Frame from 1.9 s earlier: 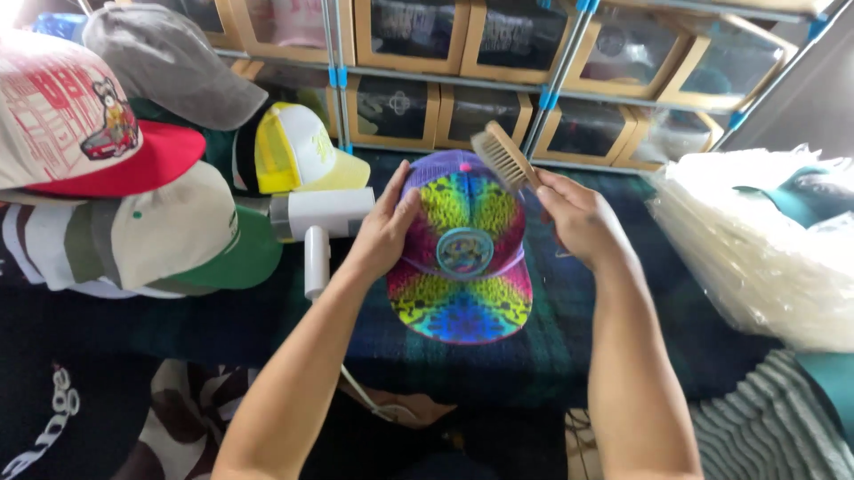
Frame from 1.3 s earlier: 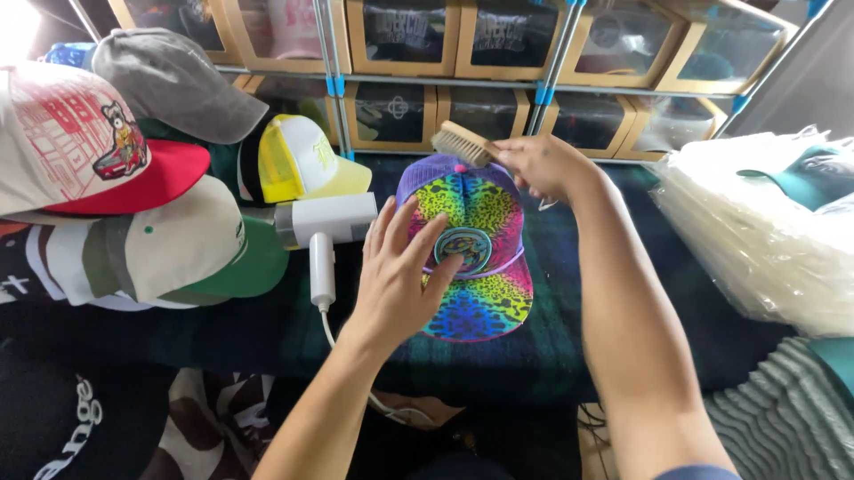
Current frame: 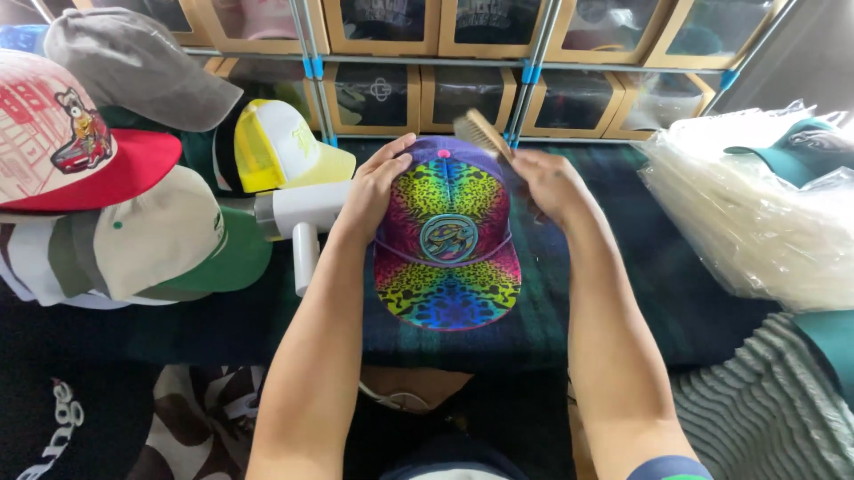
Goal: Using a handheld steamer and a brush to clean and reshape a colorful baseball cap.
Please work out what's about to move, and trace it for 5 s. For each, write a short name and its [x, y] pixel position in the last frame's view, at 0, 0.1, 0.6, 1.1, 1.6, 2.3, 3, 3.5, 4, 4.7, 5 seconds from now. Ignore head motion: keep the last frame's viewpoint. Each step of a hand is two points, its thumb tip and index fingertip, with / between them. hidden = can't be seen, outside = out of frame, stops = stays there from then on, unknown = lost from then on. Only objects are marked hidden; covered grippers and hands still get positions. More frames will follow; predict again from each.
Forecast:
wooden bristle brush: [499, 149] [515, 215] [455, 115] [370, 134] [369, 143] [368, 157] [418, 169] [370, 161] [369, 209] [371, 144] [349, 201]
left hand: [411, 158]/[418, 137] [410, 159]/[418, 137] [498, 165]/[458, 108] [364, 144]/[357, 125] [387, 169]/[371, 184] [356, 174]/[359, 159] [400, 196]/[411, 166] [362, 187]/[358, 161] [360, 234]/[363, 208] [358, 153]/[369, 146] [333, 209]/[343, 211]
right hand: [514, 160]/[506, 157] [506, 209]/[501, 208] [481, 171]/[486, 149] [471, 203]/[466, 182] [471, 207]/[462, 190] [471, 150]/[456, 146] [480, 146]/[467, 136] [460, 131]/[442, 124] [467, 130]/[459, 127] [493, 147]/[481, 141] [484, 153]/[470, 148]

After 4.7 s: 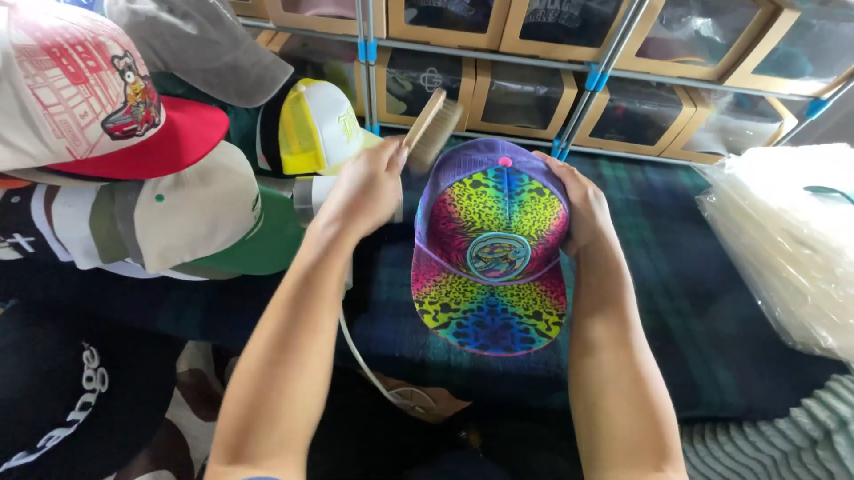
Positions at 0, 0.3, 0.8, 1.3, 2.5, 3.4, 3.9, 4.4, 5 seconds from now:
wooden bristle brush: [418, 141] [388, 200] [395, 219] [464, 161] [505, 199] [586, 281] [625, 247] [548, 268] [603, 217]
left hand: [403, 150]/[415, 143] [371, 207]/[380, 209] [385, 233]/[386, 233] [495, 196]/[484, 213] [458, 138]/[477, 130] [483, 149]/[497, 141] [483, 154]/[491, 130] [468, 145]/[482, 133] [470, 140]/[480, 129]
right hand: [552, 163]/[538, 154] [543, 170]/[526, 160] [560, 154]/[549, 158] [510, 220]/[508, 181] [545, 224]/[529, 204] [602, 300]/[601, 276] [641, 279]/[647, 288] [574, 314]/[563, 288] [612, 250]/[606, 256]

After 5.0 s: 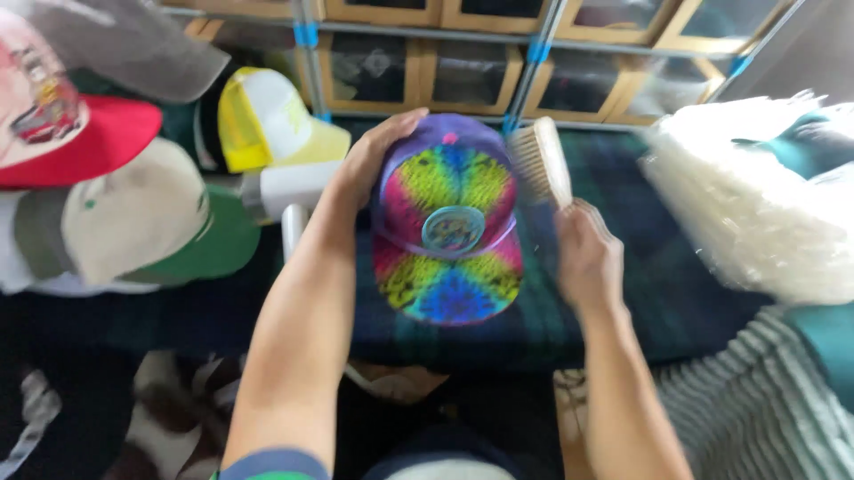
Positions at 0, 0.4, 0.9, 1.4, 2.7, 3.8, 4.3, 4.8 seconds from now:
wooden bristle brush: [554, 184] [535, 205] [572, 171] [336, 179] [419, 209] [350, 146] [288, 243] [418, 310]
left hand: [420, 119]/[430, 108] [400, 110]/[415, 138] [397, 114]/[409, 134] [366, 205]/[379, 219] [410, 227]/[423, 223] [337, 157]/[329, 165] [283, 257]/[272, 257] [359, 309]/[357, 302]
right hand: [565, 214]/[560, 221] [540, 231]/[531, 242] [575, 194]/[565, 199] [483, 232]/[482, 243] [484, 138]/[473, 128] [491, 135]/[477, 120] [489, 136]/[483, 132] [448, 334]/[439, 298]

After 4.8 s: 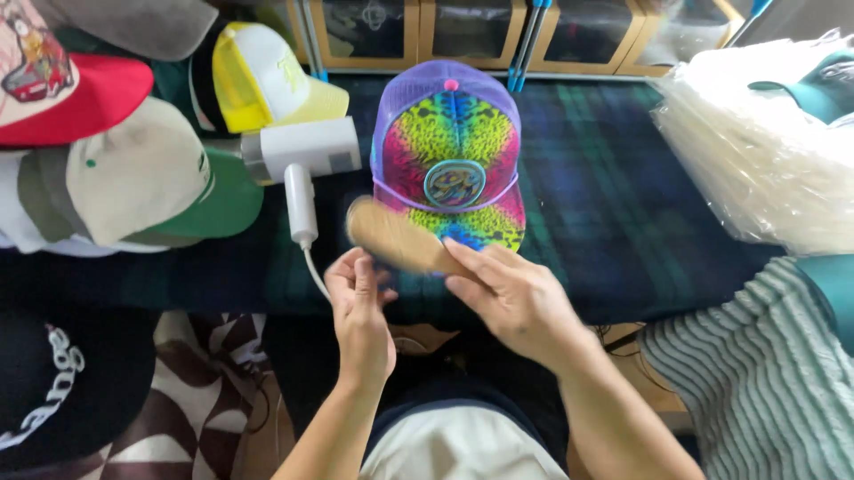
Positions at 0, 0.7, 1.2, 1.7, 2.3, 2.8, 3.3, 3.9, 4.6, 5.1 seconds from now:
wooden bristle brush: [420, 248] [536, 233] [537, 145] [584, 184] [590, 189] stops
white handheld steamer: [302, 159] [302, 159] [302, 159] [302, 159] [302, 159] [302, 159] [292, 150] outside outside outside
left hand: [363, 260]/[361, 255] [399, 244]/[411, 248] [408, 244]/[415, 248] [403, 245]/[389, 227] [391, 65]/[409, 82] [382, 61]/[395, 80] [318, 169]/[284, 173] [290, 69]/[270, 48] outside outside
right hand: [452, 280]/[443, 244] [562, 245]/[560, 243] [539, 144]/[535, 167] [581, 200]/[592, 207] [513, 83]/[482, 95] [514, 81]/[483, 97] [534, 79]/[491, 88] [506, 87]/[506, 67] [478, 136]/[488, 104] [478, 138]/[487, 104]

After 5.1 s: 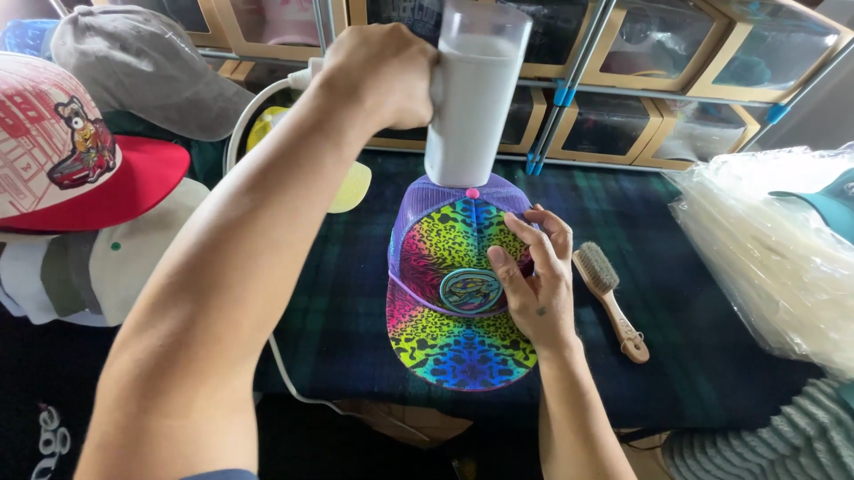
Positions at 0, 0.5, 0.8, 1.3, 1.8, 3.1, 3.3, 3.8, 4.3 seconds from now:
white handheld steamer: [470, 100] [523, 108] [466, 100] [508, 105] [398, 105] [423, 123] [342, 149] [326, 213] [327, 225]
left hand: [416, 96]/[419, 88] [472, 110]/[471, 91] [408, 101]/[414, 89] [452, 102]/[453, 93] [359, 131]/[344, 131] [370, 128]/[362, 129] [340, 204]/[310, 185] [341, 251]/[325, 262] [338, 263]/[328, 270]
right hand: [496, 255]/[506, 220] [496, 254]/[506, 219] [495, 254]/[505, 220] [494, 256]/[504, 222] [495, 256]/[508, 221] [491, 203]/[487, 179] [498, 196]/[486, 178] stops

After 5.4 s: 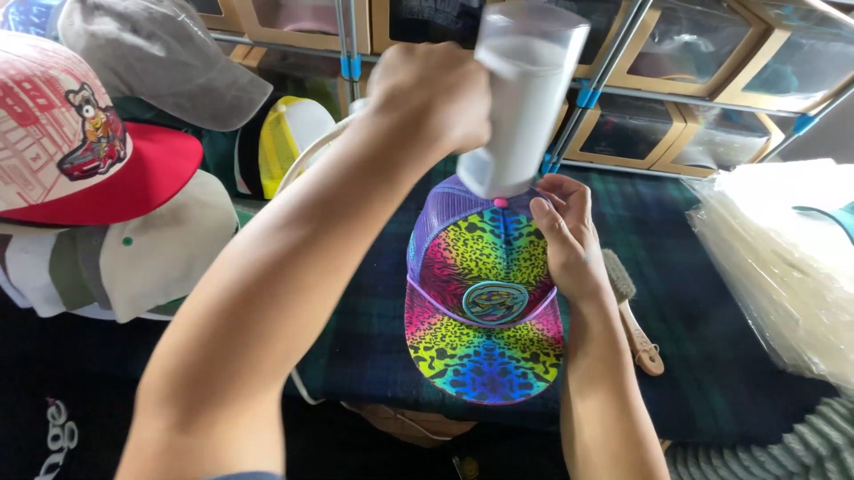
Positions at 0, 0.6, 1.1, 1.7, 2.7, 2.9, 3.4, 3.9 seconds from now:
white handheld steamer: [518, 104] [404, 136] [366, 202] [348, 215] [527, 101] [550, 106] [367, 167] [382, 135]
left hand: [465, 115]/[463, 104] [383, 167]/[361, 168] [360, 234]/[349, 242] [356, 254]/[340, 266] [475, 113]/[467, 108] [510, 116]/[499, 86] [361, 207]/[333, 210] [385, 181]/[335, 169]
right hand: [539, 205]/[545, 183] [530, 200]/[525, 186] [538, 196]/[531, 184] [524, 194]/[517, 184] [553, 195]/[541, 182] [550, 191]/[549, 171] stops

